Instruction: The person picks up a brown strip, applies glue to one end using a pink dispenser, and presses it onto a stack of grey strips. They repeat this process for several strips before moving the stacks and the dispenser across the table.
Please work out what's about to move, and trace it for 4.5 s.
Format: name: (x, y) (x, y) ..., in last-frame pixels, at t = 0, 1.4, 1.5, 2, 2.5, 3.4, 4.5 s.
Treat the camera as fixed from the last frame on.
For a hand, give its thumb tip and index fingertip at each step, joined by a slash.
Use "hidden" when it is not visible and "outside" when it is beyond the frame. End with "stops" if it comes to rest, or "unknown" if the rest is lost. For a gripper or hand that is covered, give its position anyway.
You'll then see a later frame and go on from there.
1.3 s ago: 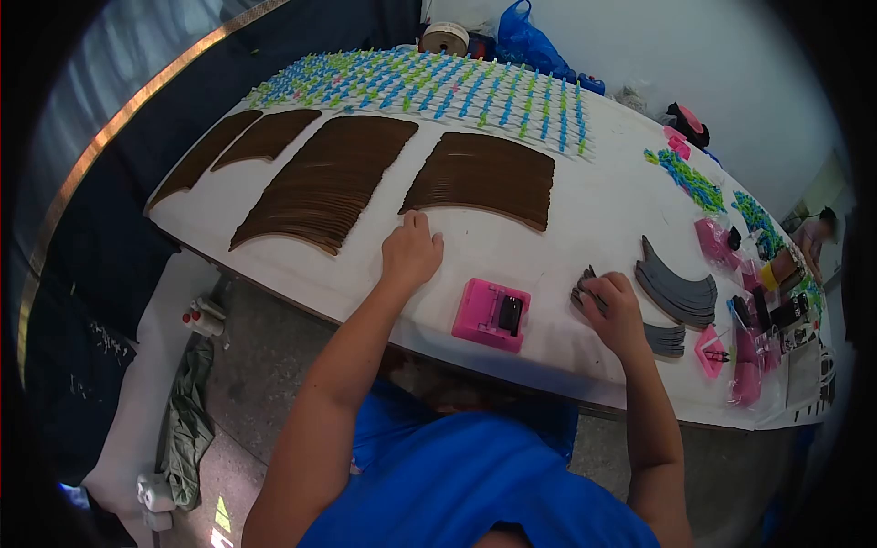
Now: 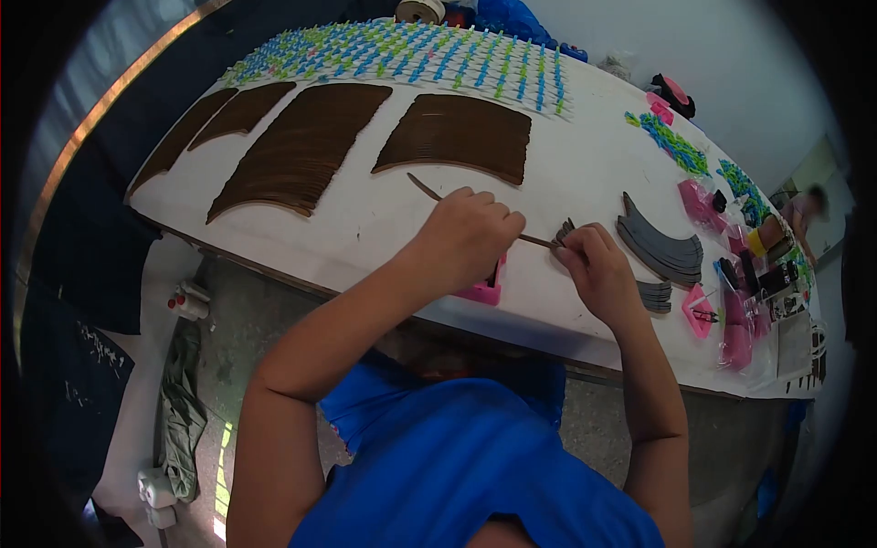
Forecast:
curved brown strip: (486, 226) (439, 155) (436, 156) (405, 220) (411, 232) (531, 268) (599, 224)
left hand: (496, 239)/(497, 236) (465, 225)/(460, 229) (461, 226)/(460, 229) (451, 246)/(459, 246) (461, 257)/(466, 255) (466, 255)/(479, 253) (507, 255)/(515, 243)
right hand: (564, 252)/(571, 247) (485, 254)/(483, 244) (486, 254)/(484, 244) (508, 264)/(499, 254) (521, 268)/(506, 258) (621, 302)/(618, 293) (693, 212)/(690, 199)

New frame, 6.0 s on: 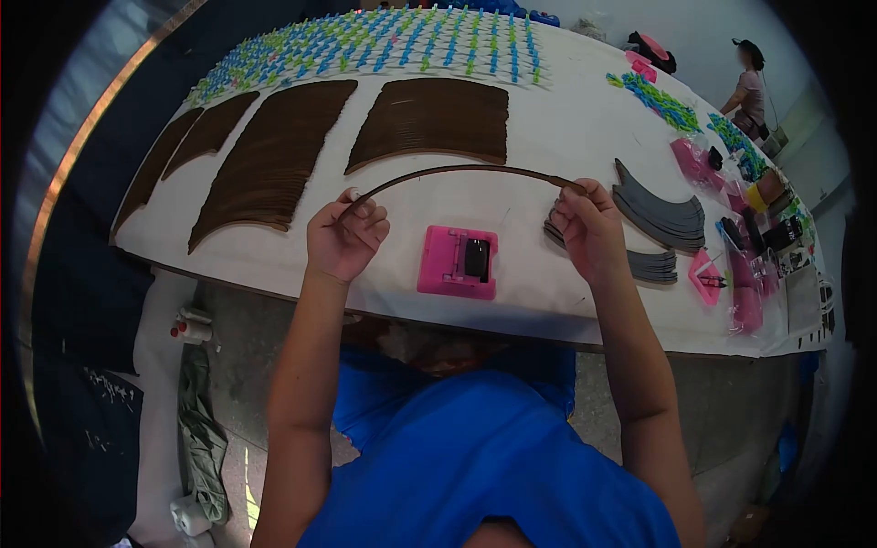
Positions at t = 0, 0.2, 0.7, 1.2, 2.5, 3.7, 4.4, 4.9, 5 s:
curved brown strip: (452, 169) (443, 167) (422, 164) stops
left hand: (346, 207)/(349, 198) (340, 202)/(342, 193) (389, 183)/(390, 172) (405, 206)/(405, 200) (419, 188)/(407, 169) (417, 186)/(400, 176) (413, 184)/(403, 179) (407, 189)/(401, 188) (405, 191)/(400, 189)
right hand: (573, 196)/(575, 183) (554, 193)/(555, 184) (503, 172)/(505, 171) (500, 180)/(505, 173) (486, 196)/(492, 172) (486, 196)/(494, 171) (584, 249)/(589, 238) (619, 280)/(624, 276) (620, 282)/(625, 277)

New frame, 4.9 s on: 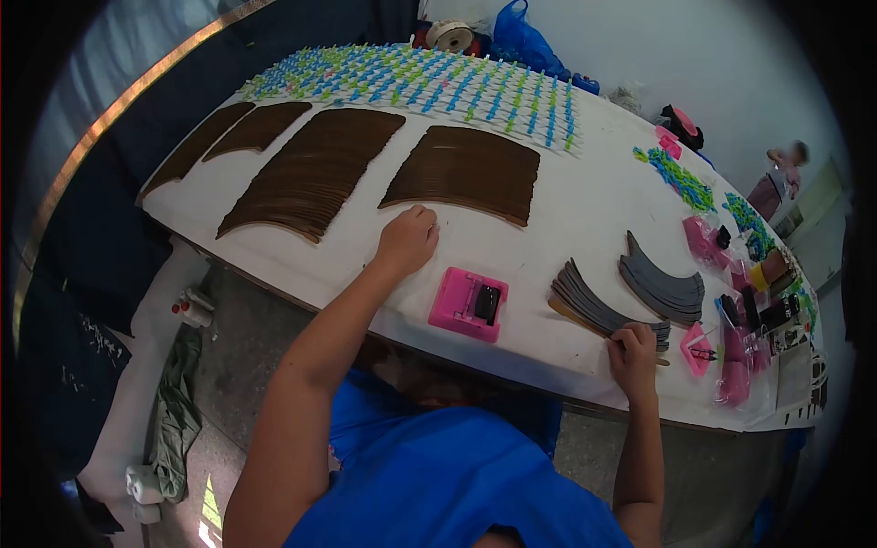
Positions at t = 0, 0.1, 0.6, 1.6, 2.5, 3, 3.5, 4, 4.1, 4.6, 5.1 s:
curved brown strip: (599, 330) (599, 332) (600, 335) (603, 333) (593, 286) (492, 251) (423, 231) (416, 211) stops
left hand: (435, 229)/(430, 228) (433, 231)/(428, 228) (450, 240)/(447, 235) (489, 243)/(492, 228) (494, 203)/(493, 203) (468, 247)/(477, 237) (466, 262)/(471, 257) (460, 258)/(470, 258) (462, 260)/(469, 259) stops
right hand: (613, 342)/(618, 339) (614, 344)/(619, 340) (614, 345)/(620, 344) (614, 346)/(621, 347) (600, 301)/(610, 299) (545, 283)/(556, 272) (510, 279)/(514, 275) (508, 285)/(502, 277) stops

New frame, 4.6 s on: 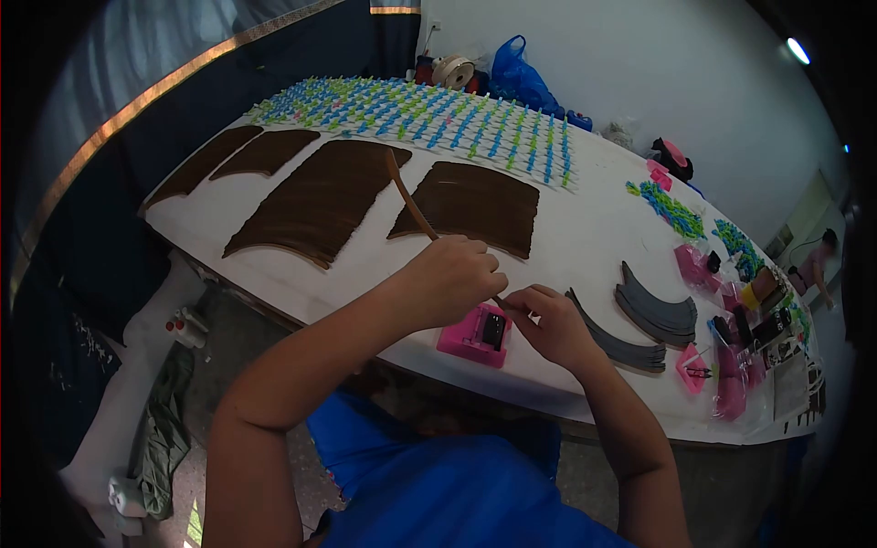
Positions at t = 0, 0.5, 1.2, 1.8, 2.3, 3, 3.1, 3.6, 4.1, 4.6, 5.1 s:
curved brown strip: (433, 236) (432, 235) (433, 234) (444, 231) (445, 231) (426, 297) (427, 298) (434, 304) (522, 333) (555, 330) (603, 273)
left hand: (480, 289)/(479, 289) (480, 286)/(478, 285) (473, 282)/(480, 283) (470, 287)/(471, 291) (468, 291)/(467, 295) (466, 324)/(476, 318) (468, 323)/(476, 321) (467, 322)/(480, 319) (474, 325)/(482, 323) (490, 323)/(498, 323) (515, 325)/(517, 315)
right hand: (512, 314)/(508, 308) (510, 312)/(507, 304) (511, 312)/(506, 305) (497, 319)/(492, 310) (491, 323)/(486, 314) (521, 334)/(509, 326) (522, 334)/(510, 328) (527, 335)/(517, 330) (613, 363)/(610, 358) (646, 347)/(643, 339) (677, 252)/(673, 235)

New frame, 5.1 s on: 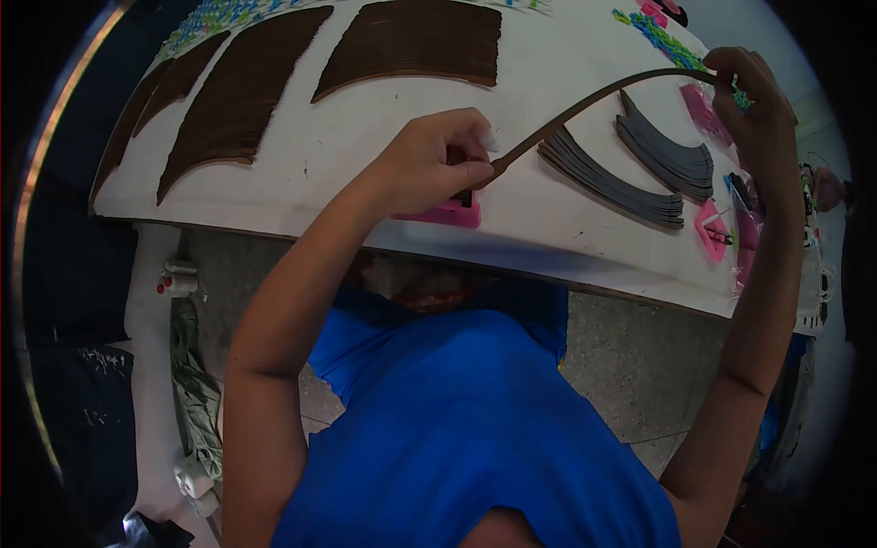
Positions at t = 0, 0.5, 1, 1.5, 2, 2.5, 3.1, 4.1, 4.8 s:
curved brown strip: (603, 92) (515, 136) (460, 81) (411, 80) (396, 87) (394, 89) (401, 80) (397, 78) hidden
curved brown strip: hidden hidden hidden hidden hidden hidden hidden (603, 197) (583, 158)
left hand: (484, 171)/(484, 157) (386, 148)/(388, 132) (344, 134)/(349, 121) (345, 116)/(345, 107) (378, 127)/(380, 120) (387, 120)/(380, 105) (394, 110)/(386, 94) (361, 124)/(342, 113) (431, 105)/(433, 91)
right hand: (716, 78)/(709, 51) (666, 151)/(662, 149) (618, 141)/(613, 120) (514, 89)/(514, 85) (484, 101)/(490, 93) (481, 128)/(481, 109) (479, 118)/(485, 95) (616, 211)/(623, 203) (608, 181)/(619, 175)

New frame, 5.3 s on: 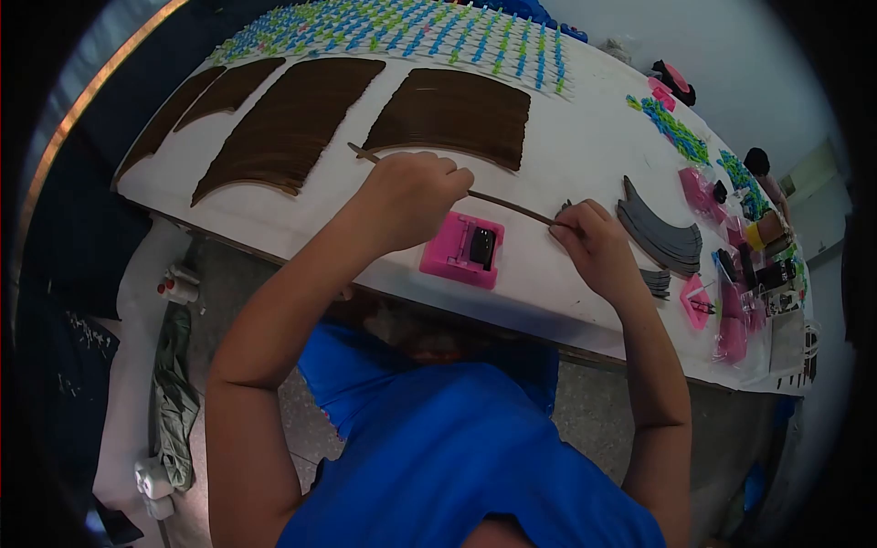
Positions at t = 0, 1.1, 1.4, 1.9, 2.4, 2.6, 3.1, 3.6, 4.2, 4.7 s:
curved brown strip: (473, 195) (428, 135) (393, 176) (405, 214) (492, 243) (520, 251) (535, 254) (613, 200) (510, 189) (472, 160)
left hand: (449, 195)/(447, 194) (456, 206)/(456, 209) (443, 219)/(450, 220) (454, 237)/(465, 231) (461, 239)/(473, 236) (463, 239)/(476, 237) (467, 238)/(479, 237) (511, 239)/(520, 228) (406, 199)/(411, 190) (362, 182)/(365, 176)
right hand: (559, 230)/(565, 224) (482, 237)/(479, 225) (500, 243)/(490, 231) (519, 250)/(501, 242) (597, 281)/(588, 272) (622, 291)/(617, 280) (629, 290)/(625, 279) (699, 200)/(695, 183) (626, 242)/(613, 238) (557, 201)/(559, 194)

